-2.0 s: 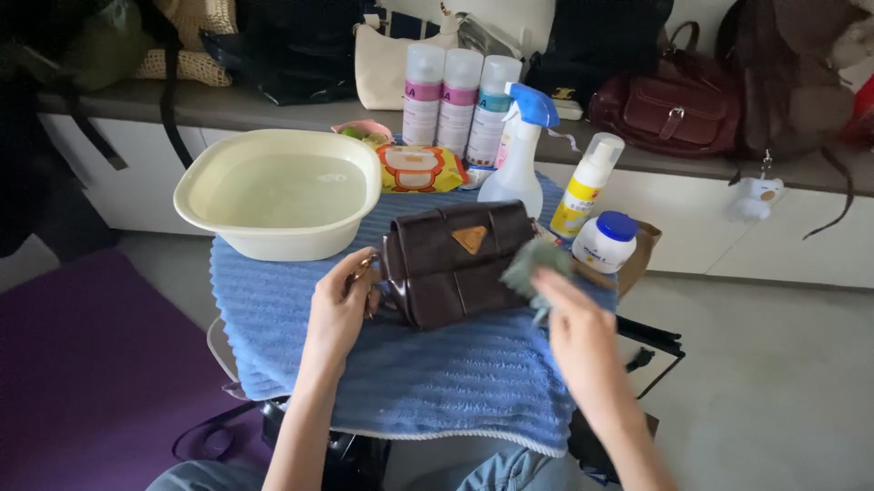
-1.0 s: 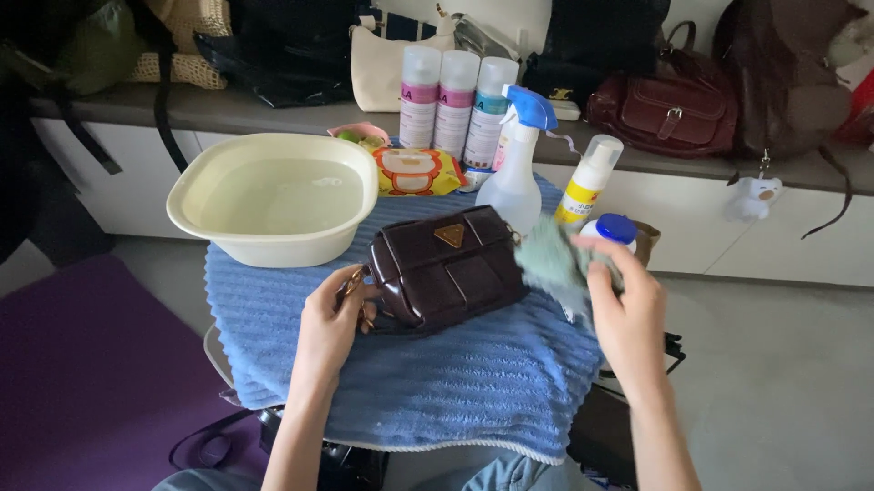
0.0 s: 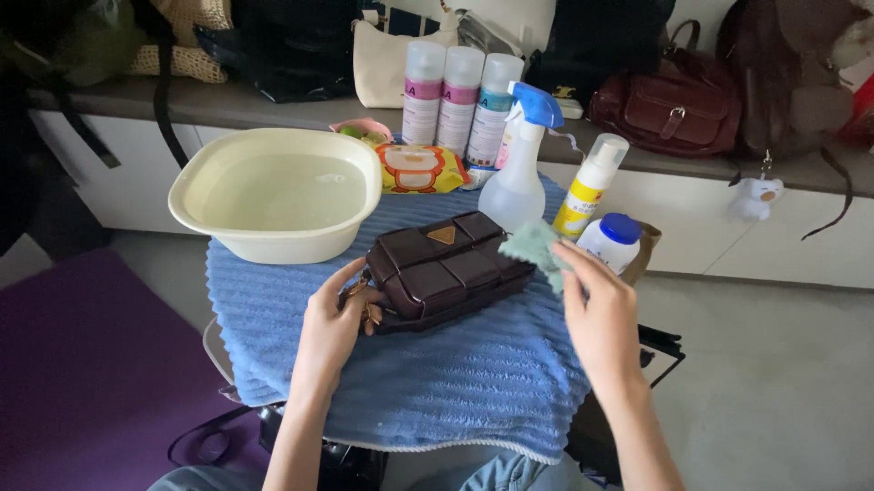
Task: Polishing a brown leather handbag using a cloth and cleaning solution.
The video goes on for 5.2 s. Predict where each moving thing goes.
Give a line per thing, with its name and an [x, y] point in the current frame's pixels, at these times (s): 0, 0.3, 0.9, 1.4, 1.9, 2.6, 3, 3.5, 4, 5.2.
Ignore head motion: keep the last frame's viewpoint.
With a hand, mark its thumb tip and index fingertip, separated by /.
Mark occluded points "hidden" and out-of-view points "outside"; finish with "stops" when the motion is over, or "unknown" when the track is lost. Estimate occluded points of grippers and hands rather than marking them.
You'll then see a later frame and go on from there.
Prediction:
small green cloth: [535, 251] [387, 326] [448, 329] [534, 281] [388, 286] [541, 246] [406, 287] [457, 297] [450, 264] [555, 277]
right hand: [563, 275]/[557, 242] [416, 346]/[380, 320] [458, 338]/[471, 328] [540, 284]/[531, 268] [381, 308]/[370, 286] [553, 256]/[533, 244] [372, 315]/[345, 309] [485, 311]/[462, 318] [482, 255]/[456, 257] [577, 282]/[552, 260]

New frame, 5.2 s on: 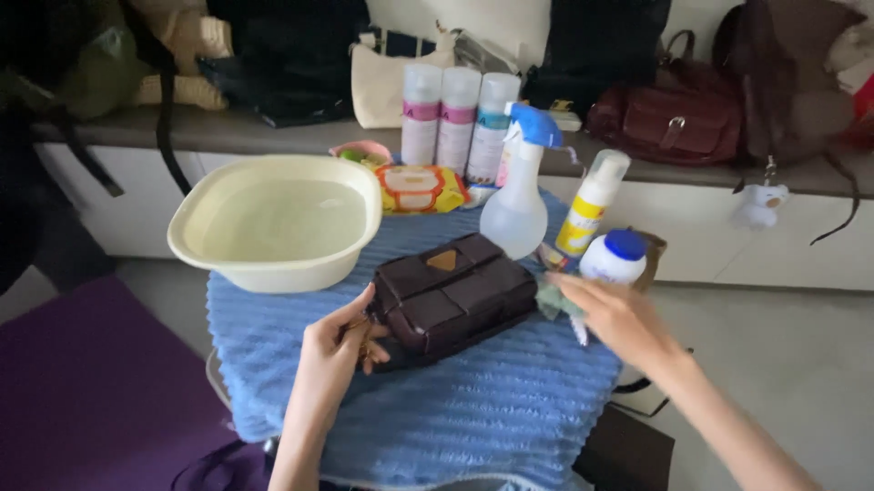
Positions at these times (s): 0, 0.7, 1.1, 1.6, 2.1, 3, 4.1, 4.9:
small green cloth: [557, 299] [385, 359] [498, 264] [426, 379] [532, 287] [411, 338] [555, 329] [255, 373]
left hand: [362, 321]/[372, 284] [365, 329]/[370, 285] [363, 321]/[371, 282] [362, 330]/[371, 286] [358, 325]/[365, 290] [353, 327]/[368, 293] [412, 333]/[378, 253] [363, 344]/[358, 290]
right hand: [580, 303]/[553, 282] [382, 362]/[353, 336] [499, 275]/[486, 251] [394, 394]/[392, 382] [530, 309]/[526, 306] [427, 362]/[410, 369] [557, 319]/[549, 289] [285, 374]/[259, 361]

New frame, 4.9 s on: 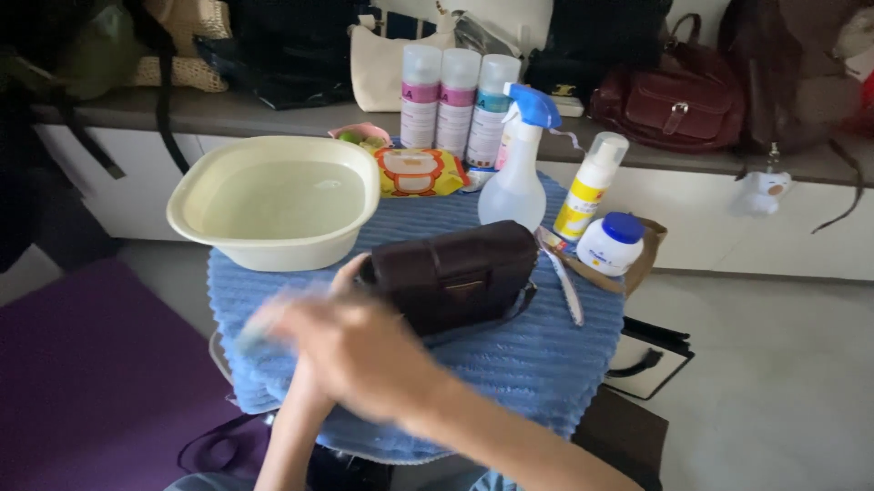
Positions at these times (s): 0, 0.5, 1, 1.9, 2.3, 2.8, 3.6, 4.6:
brown leather handbag: [448, 278] [437, 281] [450, 285] [434, 280] [442, 269] [432, 283] [446, 269] [420, 253]
small green cloth: [254, 337] [496, 253] [366, 248] [491, 237] [451, 241] [403, 245] [338, 287] hidden
left hand: [361, 318]/[356, 266] [386, 310]/[368, 258] [408, 331]/[369, 269] [391, 311]/[357, 272] [377, 316]/[361, 296] [393, 312]/[351, 272] [382, 312]/[368, 308] [367, 281]/[345, 250]
right hand: [282, 338]/[258, 326] [521, 251]/[481, 216] [387, 272]/[356, 222] [510, 198]/[494, 185] [334, 263]/[320, 254] [411, 235]/[400, 231] [344, 270]/[328, 277] [465, 301]/[445, 225]

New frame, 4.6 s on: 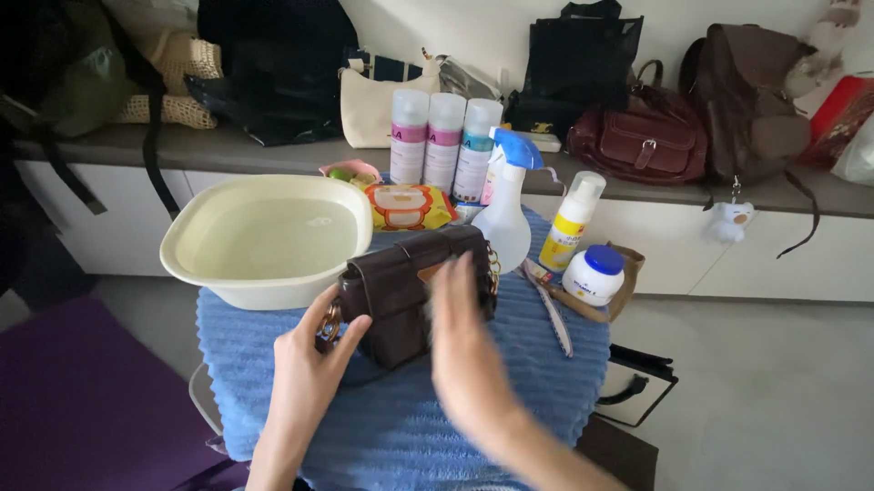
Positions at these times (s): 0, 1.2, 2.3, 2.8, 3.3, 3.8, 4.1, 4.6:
small green cloth: hidden [388, 256] [358, 288] [453, 230] [428, 256] [383, 323] [382, 328] [449, 311]
right hand: [461, 340]/[442, 266] [402, 271]/[398, 220] [358, 315]/[342, 265] [452, 225]/[460, 205] [423, 247]/[426, 227] [394, 346]/[392, 308] [409, 348]/[392, 322] [461, 322]/[465, 299]

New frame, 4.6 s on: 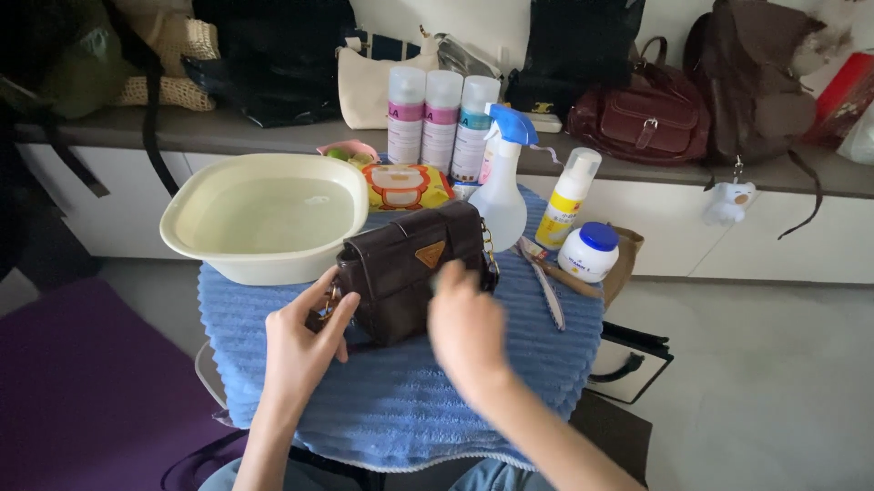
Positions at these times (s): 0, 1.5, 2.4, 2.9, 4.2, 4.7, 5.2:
small green cloth: [440, 282] [387, 330] [360, 298] [381, 350] [380, 286] [418, 254] [397, 313]
left hand: [352, 298]/[334, 271] [331, 296]/[335, 266] [333, 298]/[340, 269] [332, 303]/[337, 280] stops
right hand: [452, 293]/[456, 271] [381, 357]/[381, 348] [355, 311]/[350, 307] [381, 372]/[387, 371] [377, 305]/[375, 294] [423, 261]/[419, 246] [403, 309]/[386, 306]

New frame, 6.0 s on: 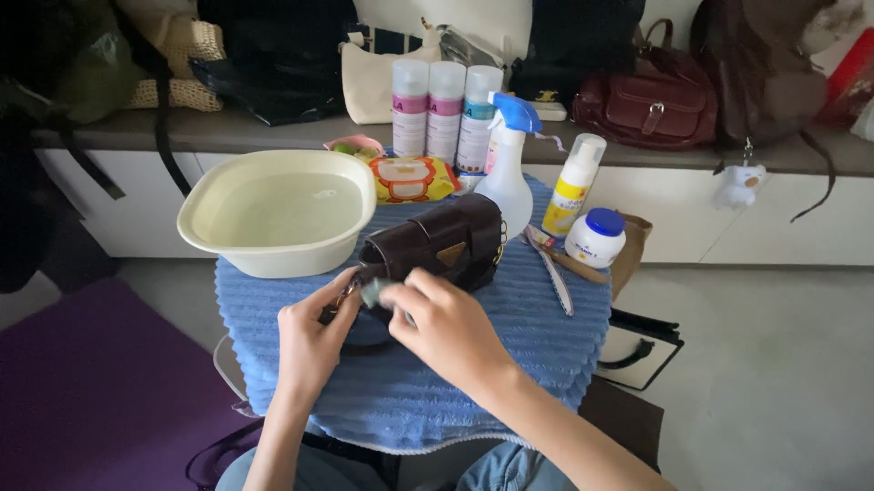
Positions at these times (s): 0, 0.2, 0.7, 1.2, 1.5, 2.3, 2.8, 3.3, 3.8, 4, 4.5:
brown leather handbag: [432, 255] [430, 254] [435, 266] [435, 262] [442, 271] stops
small green cloth: [378, 293] [407, 323] [445, 308] [522, 266] [535, 296] [362, 339] [439, 345] [508, 333] [452, 336] [420, 326] [406, 317]
left hand: [351, 293]/[352, 270] [352, 293]/[352, 270] [347, 294]/[350, 271] [345, 277]/[360, 253] [352, 275]/[358, 236] [347, 329]/[345, 313] [340, 328]/[338, 319] [359, 341]/[340, 306] [385, 342]/[390, 330] [350, 349]/[379, 345] [376, 334]/[374, 338]
right hand: [398, 308]/[389, 303] [412, 337]/[410, 338] [456, 329]/[444, 333] [513, 250]/[513, 235] [534, 284]/[535, 253] [366, 347]/[365, 336] [460, 360]/[447, 349] [526, 334]/[511, 311] [471, 331]/[449, 318] [416, 355]/[411, 324] [399, 358]/[389, 328]

